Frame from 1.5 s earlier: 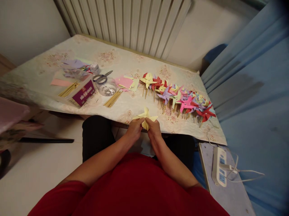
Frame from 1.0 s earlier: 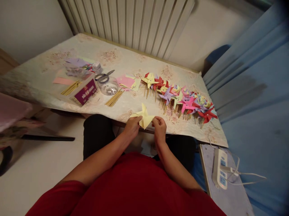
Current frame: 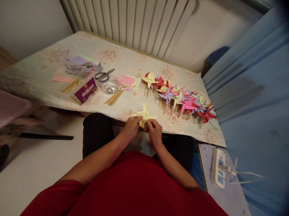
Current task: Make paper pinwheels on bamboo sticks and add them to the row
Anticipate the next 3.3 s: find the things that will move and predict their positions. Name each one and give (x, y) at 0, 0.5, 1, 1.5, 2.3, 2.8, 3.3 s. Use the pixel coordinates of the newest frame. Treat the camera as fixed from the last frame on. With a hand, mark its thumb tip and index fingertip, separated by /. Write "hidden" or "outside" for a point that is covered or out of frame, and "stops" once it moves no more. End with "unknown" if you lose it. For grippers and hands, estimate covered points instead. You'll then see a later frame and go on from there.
right hand: (147, 122)/(145, 123) (147, 118)/(147, 122) (148, 119)/(147, 122) (148, 119)/(147, 122) (147, 119)/(147, 122) (153, 117)/(155, 117) (146, 121)/(145, 121)

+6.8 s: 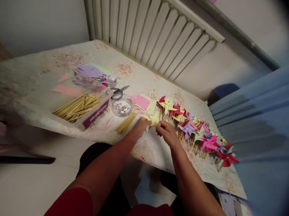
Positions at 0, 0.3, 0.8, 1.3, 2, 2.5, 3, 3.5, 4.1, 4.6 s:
right hand: (157, 127)/(158, 130) (161, 144)/(161, 145) (160, 142)/(159, 143) (158, 140)/(157, 140) (159, 142)/(157, 144) stops

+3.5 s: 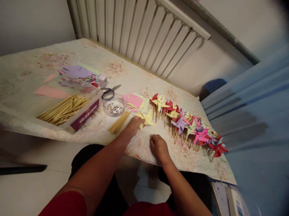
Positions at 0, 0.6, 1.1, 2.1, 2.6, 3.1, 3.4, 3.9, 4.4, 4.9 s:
left hand: (146, 121)/(145, 121) (147, 121)/(145, 122) (146, 121)/(145, 122) (146, 121)/(144, 121) (146, 121)/(145, 121) (147, 121)/(145, 121) (147, 121)/(145, 121) (148, 120)/(147, 121) (150, 122)/(149, 122) (152, 122)/(150, 123)
right hand: (152, 140)/(151, 140) (152, 140)/(151, 141) (153, 140)/(151, 141) (154, 137)/(155, 140) (154, 140)/(155, 140) (155, 140)/(153, 142) (155, 140)/(154, 142) (161, 138)/(159, 140) (153, 123)/(151, 124) (153, 123)/(152, 125)

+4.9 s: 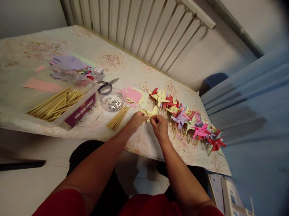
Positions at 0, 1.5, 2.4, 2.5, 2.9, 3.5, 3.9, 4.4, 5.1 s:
left hand: (151, 117)/(149, 119) (147, 117)/(146, 120) stops

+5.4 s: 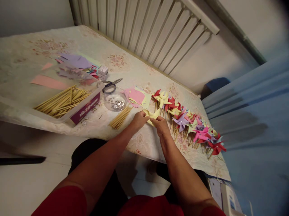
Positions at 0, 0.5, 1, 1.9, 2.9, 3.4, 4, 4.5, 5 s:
yellow paper pinwheel: (151, 116) (152, 116) (152, 117) (155, 118) hidden hidden (137, 138) (138, 136) (138, 135)
bamboo stick: hidden hidden hidden hidden hidden hidden hidden (178, 150) (197, 155)
right hand: (150, 118)/(151, 119) (151, 118)/(150, 116) (152, 119)/(151, 117) (152, 124)/(152, 125) unknown

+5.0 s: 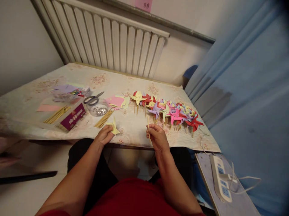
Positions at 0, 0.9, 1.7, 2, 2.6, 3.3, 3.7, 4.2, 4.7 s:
right hand: (147, 129)/(148, 127) (149, 129)/(149, 127) (150, 129)/(148, 124) (150, 129)/(149, 125) (151, 128)/(150, 124) (152, 127)/(151, 125) (152, 127)/(153, 129) stops

